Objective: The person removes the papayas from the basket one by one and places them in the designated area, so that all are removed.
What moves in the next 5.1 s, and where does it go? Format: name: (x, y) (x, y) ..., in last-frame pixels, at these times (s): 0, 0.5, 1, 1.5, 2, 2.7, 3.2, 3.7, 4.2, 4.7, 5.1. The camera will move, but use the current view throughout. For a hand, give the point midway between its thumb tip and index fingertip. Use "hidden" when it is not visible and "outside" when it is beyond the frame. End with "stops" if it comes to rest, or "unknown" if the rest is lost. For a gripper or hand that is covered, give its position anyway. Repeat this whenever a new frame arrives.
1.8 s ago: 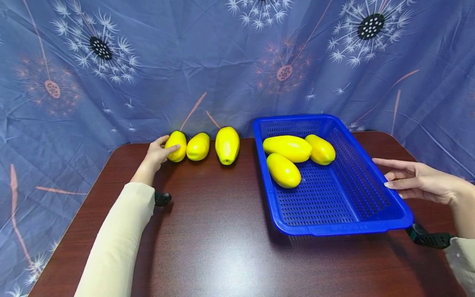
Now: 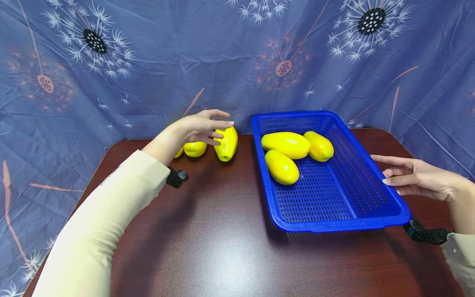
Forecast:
medium yellow papaya: (282, 167) (282, 167) (284, 169) (310, 178) (328, 199) (323, 200) (327, 194) (324, 183) (318, 169) (301, 159) (289, 156)
left hand: (235, 120) (283, 142) (291, 152) (307, 168) (334, 187) (333, 193) (335, 182) (329, 171) (322, 155) (305, 145) (292, 142)

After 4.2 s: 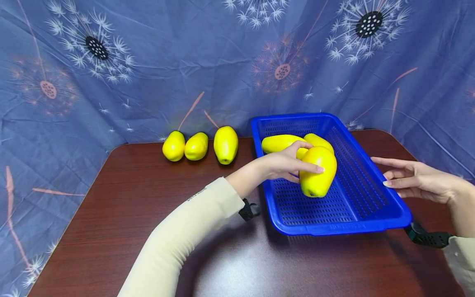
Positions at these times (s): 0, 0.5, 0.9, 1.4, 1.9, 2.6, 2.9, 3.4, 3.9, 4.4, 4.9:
medium yellow papaya: (318, 172) (300, 161) (287, 158) (269, 156) (259, 160) (247, 162) (242, 166) (233, 172) (229, 177) stops
left hand: (321, 157) (304, 147) (291, 144) (272, 142) (261, 146) (247, 149) (243, 154) (234, 161) (230, 166) stops

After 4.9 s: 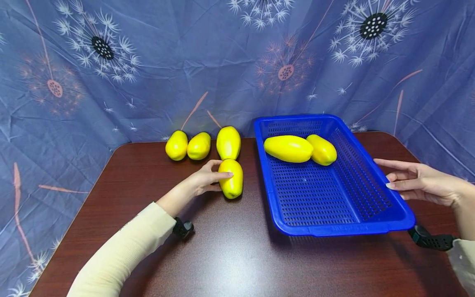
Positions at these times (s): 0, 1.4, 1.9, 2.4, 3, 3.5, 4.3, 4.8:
left hand: (231, 169) (222, 166) (211, 156) (224, 135) (260, 116) (283, 100) (290, 142) (289, 150)

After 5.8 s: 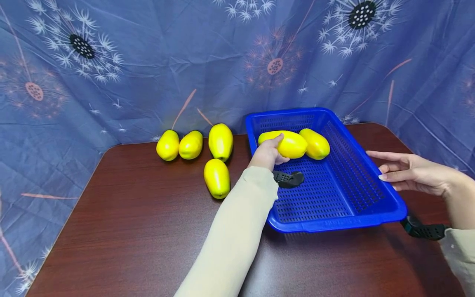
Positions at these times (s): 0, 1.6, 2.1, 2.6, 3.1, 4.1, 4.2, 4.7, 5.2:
large yellow papaya: (284, 144) (294, 132) (299, 121) (288, 114) (281, 110) (265, 109) (263, 110) (252, 117) (238, 119)
left hand: (284, 139) (292, 130) (289, 120) (285, 113) (276, 108) (261, 106) (260, 108) (249, 114) (234, 116)

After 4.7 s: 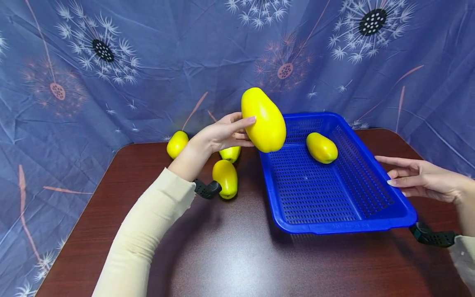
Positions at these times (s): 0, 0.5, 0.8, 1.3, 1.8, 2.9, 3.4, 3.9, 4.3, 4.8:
large yellow papaya: (263, 120) (249, 121) (239, 125) (221, 138) (207, 155) (193, 176) (197, 176) stops
left hand: (259, 117) (245, 119) (235, 122) (217, 135) (203, 152) (190, 172) (194, 170) stops

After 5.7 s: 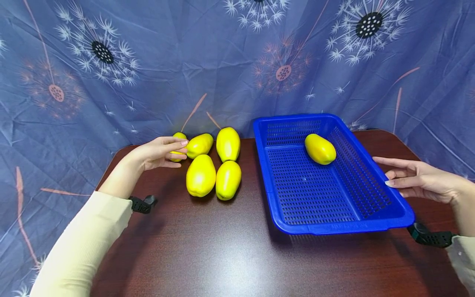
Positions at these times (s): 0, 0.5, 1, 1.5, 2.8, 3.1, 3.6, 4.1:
left hand: (190, 143) (215, 125) (246, 118) (276, 110) (308, 137) (310, 139) (316, 143) (317, 151)

